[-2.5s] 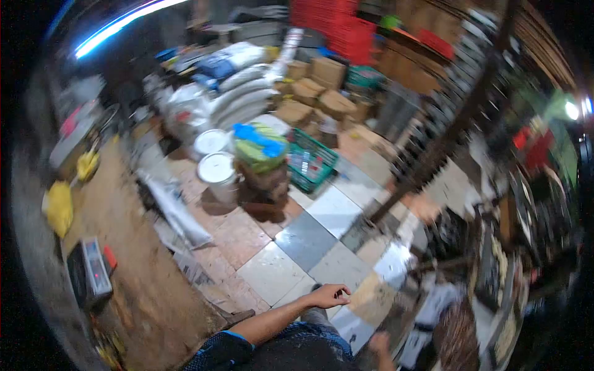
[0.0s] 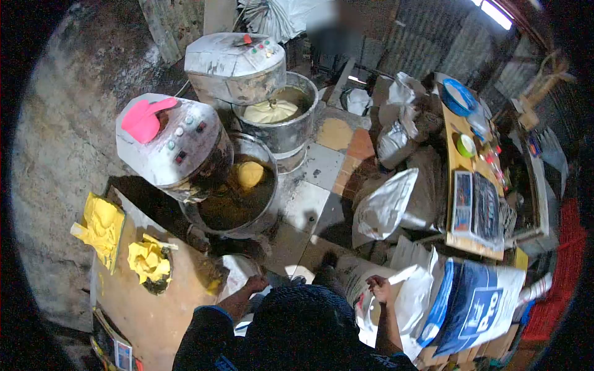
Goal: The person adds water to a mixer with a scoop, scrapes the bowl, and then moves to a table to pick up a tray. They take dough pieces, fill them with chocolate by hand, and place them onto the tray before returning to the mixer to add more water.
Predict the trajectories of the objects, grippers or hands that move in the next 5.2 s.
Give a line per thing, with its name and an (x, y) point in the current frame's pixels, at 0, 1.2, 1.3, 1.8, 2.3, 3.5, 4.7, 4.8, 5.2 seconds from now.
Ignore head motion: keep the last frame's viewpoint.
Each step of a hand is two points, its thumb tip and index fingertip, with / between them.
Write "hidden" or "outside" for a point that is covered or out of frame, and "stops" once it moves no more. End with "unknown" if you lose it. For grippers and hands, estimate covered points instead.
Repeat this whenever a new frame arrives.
pink plastic scoop: (142, 122) (140, 119) (144, 115) (237, 80) (281, 93) (287, 104) stops
left hand: (271, 281)/(268, 279) (287, 233)/(288, 237) (295, 231)/(297, 233) (309, 201)/(308, 206) (320, 189)/(318, 195) (319, 187)/(320, 190) stops
right hand: (372, 276)/(368, 279) (142, 110)/(151, 118) (148, 101)/(158, 107) (253, 61)/(263, 66) (293, 80)/(292, 87) (296, 89)/(301, 99) stops

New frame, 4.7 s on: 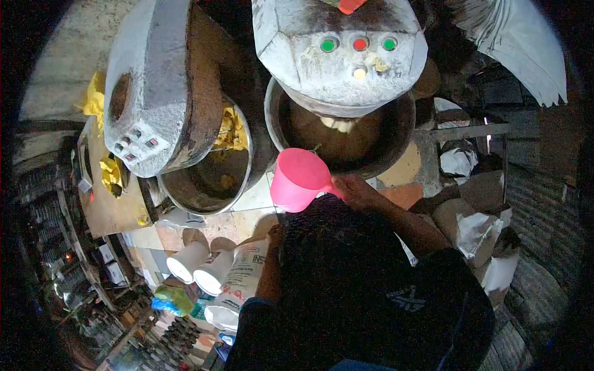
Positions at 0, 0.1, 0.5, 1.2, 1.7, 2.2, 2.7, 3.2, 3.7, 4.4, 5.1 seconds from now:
pink plastic scoop: (301, 179) (301, 179) (301, 182) (300, 183) (299, 183) (299, 184) (299, 186) (295, 186) (221, 214) (76, 184) (64, 197)
left hand: (284, 225)/(282, 222) (286, 227)/(284, 223) (284, 225)/(282, 226) (282, 224)/(283, 226) (287, 226)/(282, 225) (283, 219)/(283, 220) (287, 222)/(282, 218) (283, 221)/(281, 222) (275, 228)/(271, 227) (270, 277)/(274, 277) (210, 261)/(214, 259)
right hand: (334, 177)/(326, 182) (333, 176)/(324, 181) (333, 179)/(325, 182) (332, 178)/(327, 184) (331, 177)/(327, 183) (332, 177)/(321, 175) (333, 177)/(322, 180) (328, 184)/(322, 184) (293, 191)/(306, 189) (88, 122)/(105, 120) (56, 191)/(58, 180)

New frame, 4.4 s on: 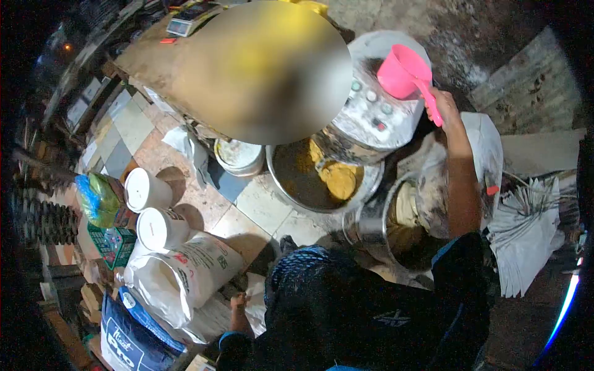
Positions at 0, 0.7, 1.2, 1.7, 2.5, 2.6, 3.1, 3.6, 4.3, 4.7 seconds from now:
pink plastic scoop: (405, 73) (352, 30) (170, 8) hidden hidden hidden hidden hidden hidden hidden
left hand: (243, 289)/(243, 291) (210, 225)/(212, 227) (164, 214)/(165, 220) (131, 176)/(133, 176) (100, 154)/(102, 158) (95, 153)/(98, 157) (78, 121)/(79, 124) (65, 145)/(67, 147) (69, 168)/(71, 175) (67, 176)/(68, 176)
right hand: (428, 81)/(422, 94) (391, 34)/(395, 37) (125, 103)/(125, 101) (96, 84)/(97, 82) (76, 72)/(77, 71) (75, 79)/(76, 78) (82, 84)/(84, 82) (50, 104)/(49, 103) (49, 116)/(50, 112) (48, 116)/(49, 111)

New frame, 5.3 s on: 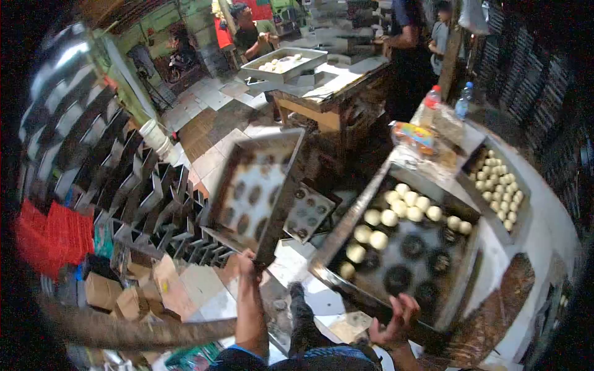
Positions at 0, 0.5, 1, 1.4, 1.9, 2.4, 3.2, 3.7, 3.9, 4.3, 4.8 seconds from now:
square metal baking tray with nine dark spots: (252, 195) (436, 197) hidden hidden hidden hidden hidden hidden hidden hidden hidden
pale dough ball: (379, 239) (379, 239) (379, 239) (379, 239) (379, 239) (368, 231) hidden outside outside outside (481, 360)
thin metal spreading knife: hidden hidden (493, 351) (493, 351) (493, 351) (493, 351) (493, 351) (493, 351) (493, 351) (491, 344) (492, 324)
left hand: (255, 250)/(255, 255) (415, 361)/(420, 357) outside/(519, 348) unknown
right hand: (380, 317)/(395, 296) (442, 368)/(487, 338) unknown

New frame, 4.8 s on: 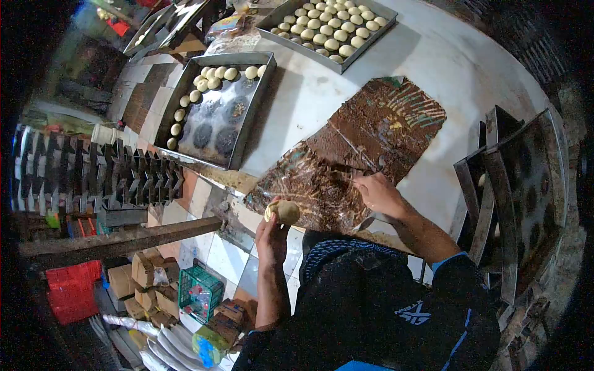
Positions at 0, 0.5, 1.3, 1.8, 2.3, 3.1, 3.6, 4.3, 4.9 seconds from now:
pale dough ball: (283, 212) (320, 195) (209, 305) (221, 342) (390, 359) (533, 247) (519, 219) stops
pale dough ball: (213, 83) (213, 83) (213, 83) (213, 83) (213, 83) (213, 83) (213, 83) (242, 100) (409, 276)
thin metal spreading knife: (353, 172) (340, 195) (378, 221) stops
left hand: (271, 211)/(279, 195) (305, 190)/(314, 183) (230, 302)/(209, 266) (254, 325)/(234, 324) (393, 352)/(373, 328) (497, 283)/(510, 265) (259, 145)/(254, 139) (248, 106)/(237, 95) (403, 273)/(400, 249)
right hand: (363, 185)/(356, 177) (352, 201)/(346, 192) (232, 297)/(229, 292) (240, 341)/(236, 335) (391, 348)/(397, 352) (544, 243)/(537, 238) (559, 267)/(570, 252) (420, 209)/(425, 198) (417, 267)/(419, 251)

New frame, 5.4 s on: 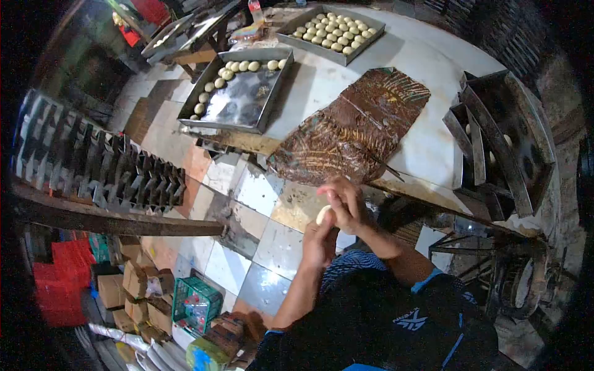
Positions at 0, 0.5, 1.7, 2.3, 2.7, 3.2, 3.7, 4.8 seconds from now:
pale dough ball: (325, 216) (316, 172) (339, 132) (285, 254) (334, 241) (512, 169) hidden hidden
thin metal spreading knife: (390, 171) (368, 151) (372, 150) (391, 166) stops
left hand: (324, 211)/(337, 205) (313, 171)/(313, 158) (323, 130)/(329, 126) (298, 246)/(296, 230) (356, 242)/(335, 210) (514, 192)/(494, 136) (515, 172)/(516, 164) (196, 99)/(205, 105)
right hand: (327, 190)/(324, 189) (379, 156)/(373, 147) (378, 150)/(377, 139) (306, 235)/(307, 223) (346, 249)/(351, 227) (508, 187)/(512, 174) (521, 163)/(520, 148) (489, 105)/(488, 105)

